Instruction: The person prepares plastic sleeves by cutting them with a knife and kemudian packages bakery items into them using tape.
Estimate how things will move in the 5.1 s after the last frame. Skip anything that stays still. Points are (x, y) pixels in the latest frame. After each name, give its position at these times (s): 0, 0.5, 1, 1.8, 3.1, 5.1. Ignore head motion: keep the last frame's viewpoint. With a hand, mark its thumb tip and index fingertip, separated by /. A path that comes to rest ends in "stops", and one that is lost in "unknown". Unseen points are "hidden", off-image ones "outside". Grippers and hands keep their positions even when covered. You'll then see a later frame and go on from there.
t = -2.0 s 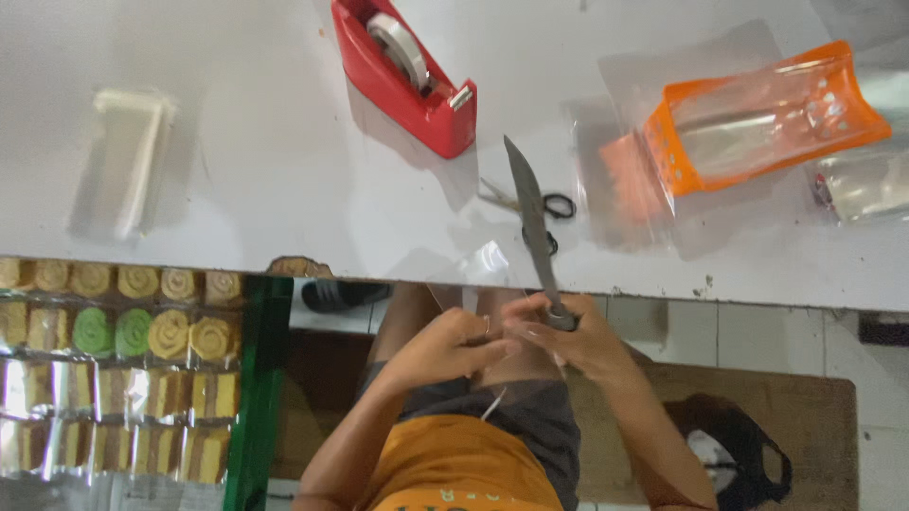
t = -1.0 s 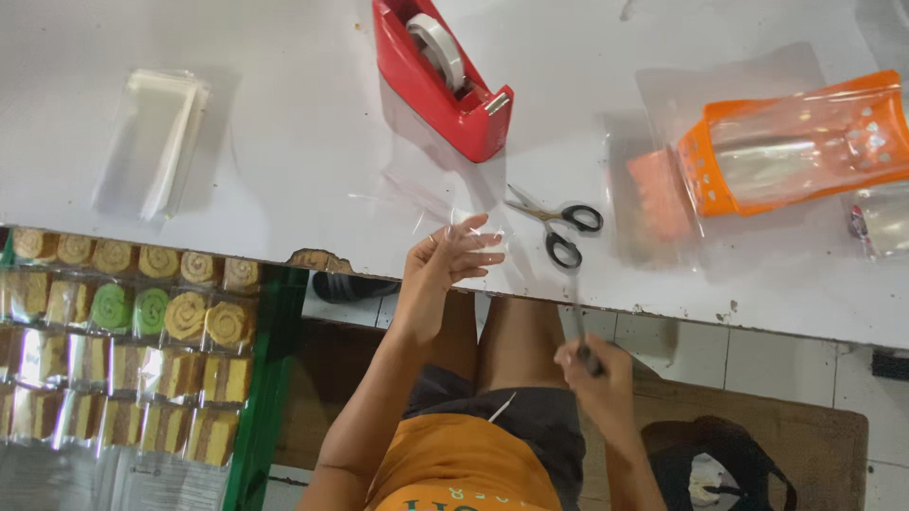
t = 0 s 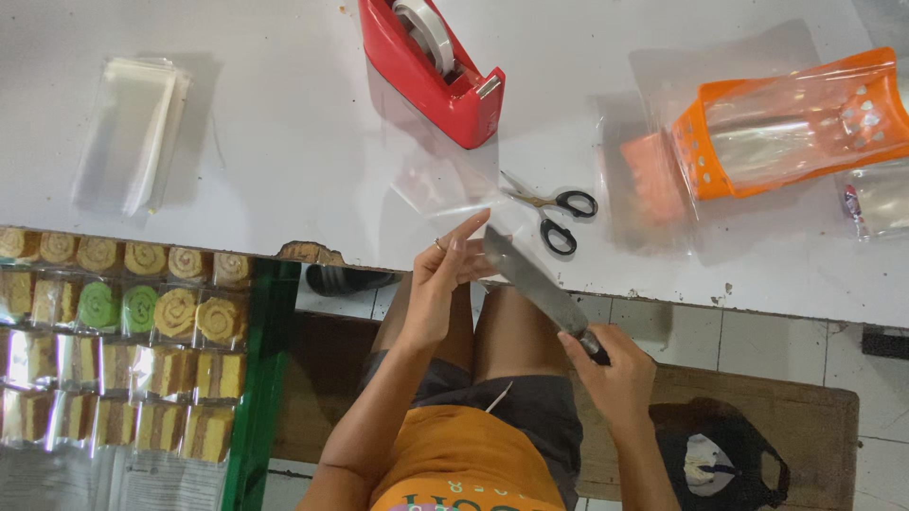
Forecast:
large knife with dark handle: (545, 294) (534, 269) (529, 291) (786, 213) (808, 203) (802, 271)
clear plastic wrapper: (452, 202) (475, 251) (506, 289) (486, 309) (641, 151) (625, 169)
left hand: (459, 239)/(484, 217) (506, 295)/(514, 255) (546, 313)/(555, 318) (466, 311)/(472, 298) (623, 162)/(606, 144) unknown
right hand: (564, 340)/(580, 346) (561, 315)/(578, 317) (582, 320)/(600, 328) (666, 262)/(673, 260) (732, 236)/(728, 234) (757, 313)/(806, 298)

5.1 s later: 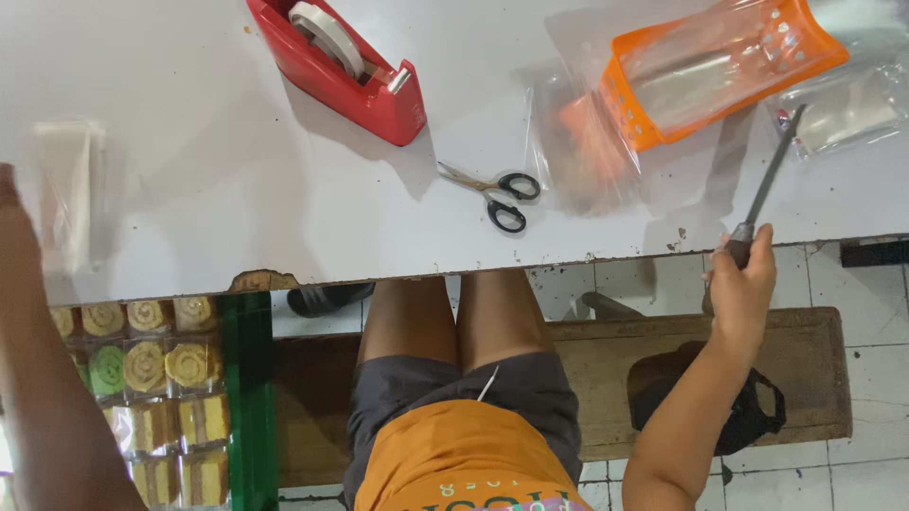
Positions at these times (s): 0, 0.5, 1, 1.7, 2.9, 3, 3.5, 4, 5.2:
large knife with dark handle: (760, 199) (769, 271) (583, 383) (585, 360) stops
stack of clear plastic sleeves: hidden (328, 223) (396, 234) (404, 216) (405, 203) (409, 210) (390, 247) (380, 249) (374, 232)
right hand: (724, 249)/(769, 225) (692, 337)/(720, 326) (604, 411)/(614, 387) (514, 264)/(552, 199) (432, 211)/(446, 212) (428, 210)/(456, 190) (445, 244)/(459, 255) (444, 267)/(454, 274) (430, 251)/(447, 216)

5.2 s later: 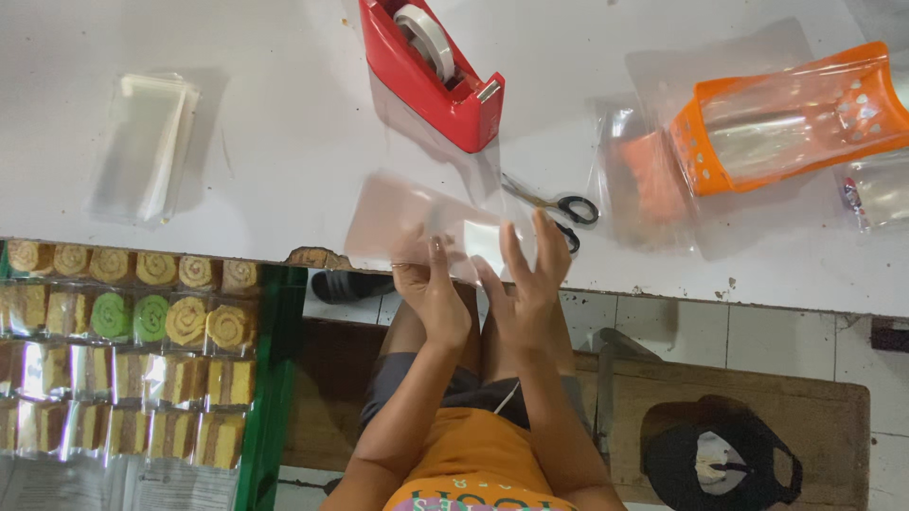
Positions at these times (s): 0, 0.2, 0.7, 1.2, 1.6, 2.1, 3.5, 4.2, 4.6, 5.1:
stack of clear plastic sleeves: (426, 231) (439, 244) (433, 242) (449, 243) (458, 230) (470, 215) (489, 250) (505, 227) (489, 225) (492, 233)
left hand: (437, 241)/(421, 231) (448, 241)/(432, 231) (438, 243)/(425, 238) (454, 248)/(439, 241) (457, 236)/(450, 230) (455, 227)/(451, 200) (478, 250)/(507, 230) (482, 234)/(510, 216) (473, 231)/(463, 177) (464, 224)/(470, 190)
right hand: (479, 259)/(505, 227) (486, 252)/(483, 235) (488, 271)/(503, 241) (490, 276)/(548, 233) (520, 263)/(584, 203) (508, 221)/(527, 173) (523, 233)/(521, 219) (532, 225)/(537, 207) (505, 224)/(540, 172) (513, 223)/(533, 181)

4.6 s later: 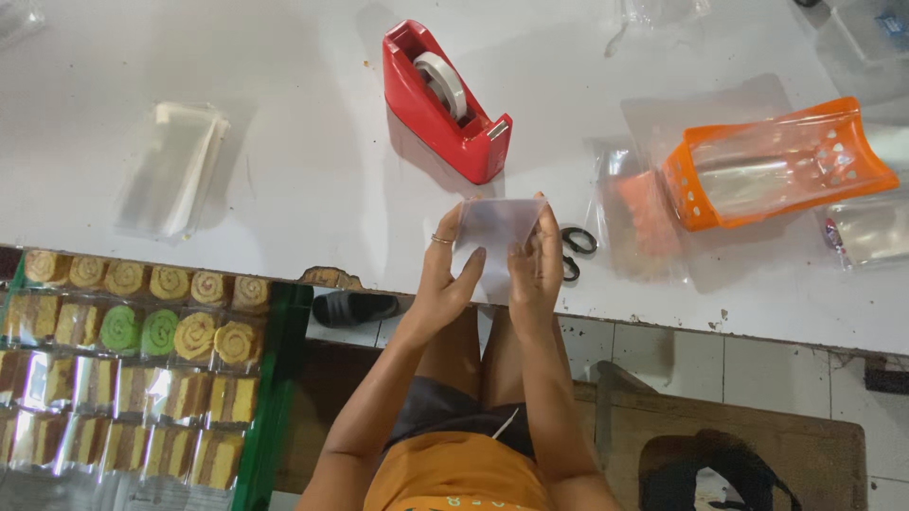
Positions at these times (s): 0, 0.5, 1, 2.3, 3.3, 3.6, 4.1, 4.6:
left hand: (482, 250)/(475, 199) (473, 243)/(480, 212) (461, 235)/(484, 227) (434, 231)/(448, 218) (447, 236)/(422, 198) (461, 235)/(470, 199) (467, 235)/(469, 198) (483, 249)/(489, 220)
right hand: (512, 244)/(546, 198) (519, 243)/(539, 206) (537, 235)/(543, 221) (525, 231)/(526, 213) (528, 229)/(546, 214) (518, 233)/(532, 199) (523, 233)/(545, 191) (523, 241)/(519, 229)

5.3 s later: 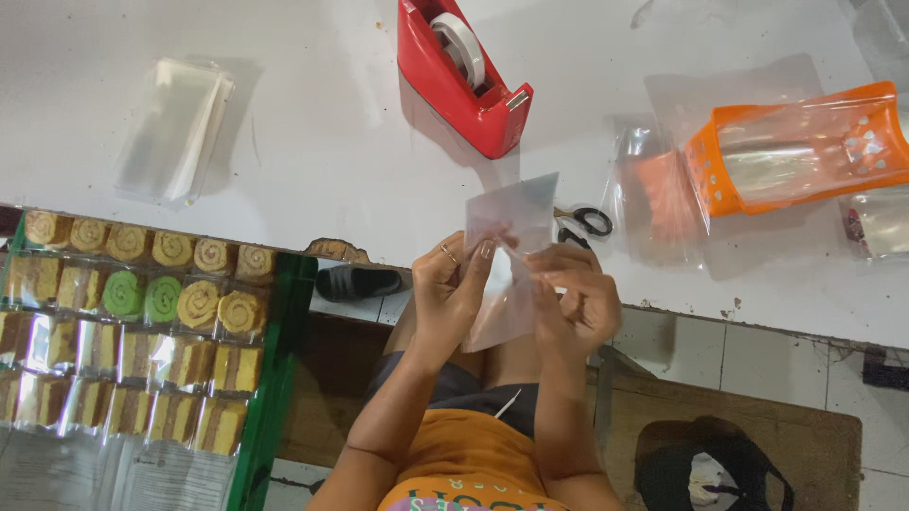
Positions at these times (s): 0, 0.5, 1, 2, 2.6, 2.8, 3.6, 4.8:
stack of clear plastic sleeves: (507, 261) (523, 272) (507, 279) (428, 263) (334, 254) (309, 262) (459, 196) (467, 222)
single clear plastic sleeve: hidden hidden hidden (575, 230) (503, 165) (402, 127) (256, 154) (256, 154)
left hand: (496, 241)/(497, 282) (501, 262)/(487, 297) (484, 250)/(490, 282) (404, 242)/(428, 241) (295, 248)/(319, 231) (264, 255)/(288, 235) (444, 198)/(437, 166) (437, 217)/(431, 192)
right hand: (527, 270)/(539, 280) (523, 230)/(593, 193) (546, 217)/(541, 207) (648, 180)/(648, 190) (478, 157)/(477, 133) (392, 129)/(399, 94) (479, 191)/(494, 153) (504, 212)/(505, 178)

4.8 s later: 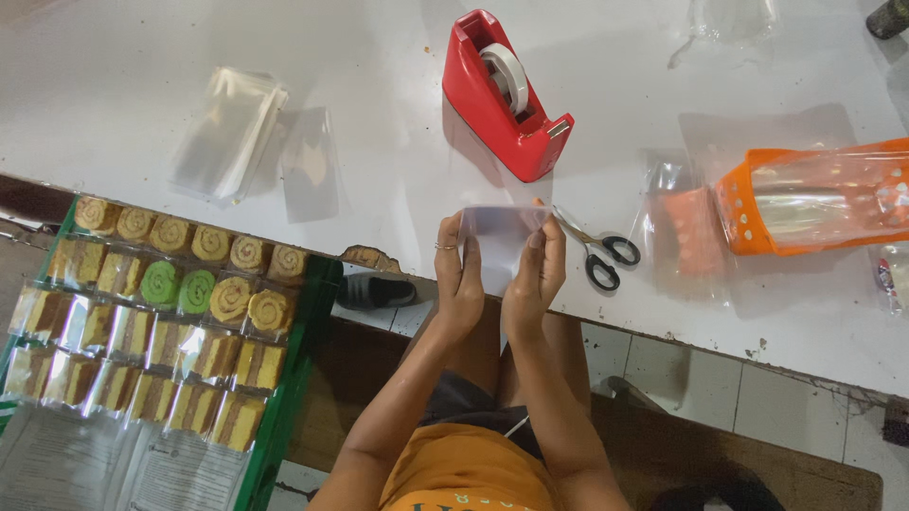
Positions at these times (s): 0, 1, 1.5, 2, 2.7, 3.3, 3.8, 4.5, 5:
left hand: (470, 236)/(467, 212) (518, 257)/(500, 191) (512, 246)/(510, 192) (515, 234)/(509, 224) (502, 231)/(502, 239) (494, 229)/(498, 231) (493, 232)/(495, 233) (484, 235)/(490, 236) (489, 236)/(499, 241)
right hand: (538, 237)/(541, 204) (541, 229)/(536, 204) (538, 228)/(534, 201) (544, 227)/(562, 191) (510, 249)/(516, 198) (502, 248)/(512, 195) (522, 247)/(524, 202) (526, 239)/(525, 220) (534, 242)/(533, 226)

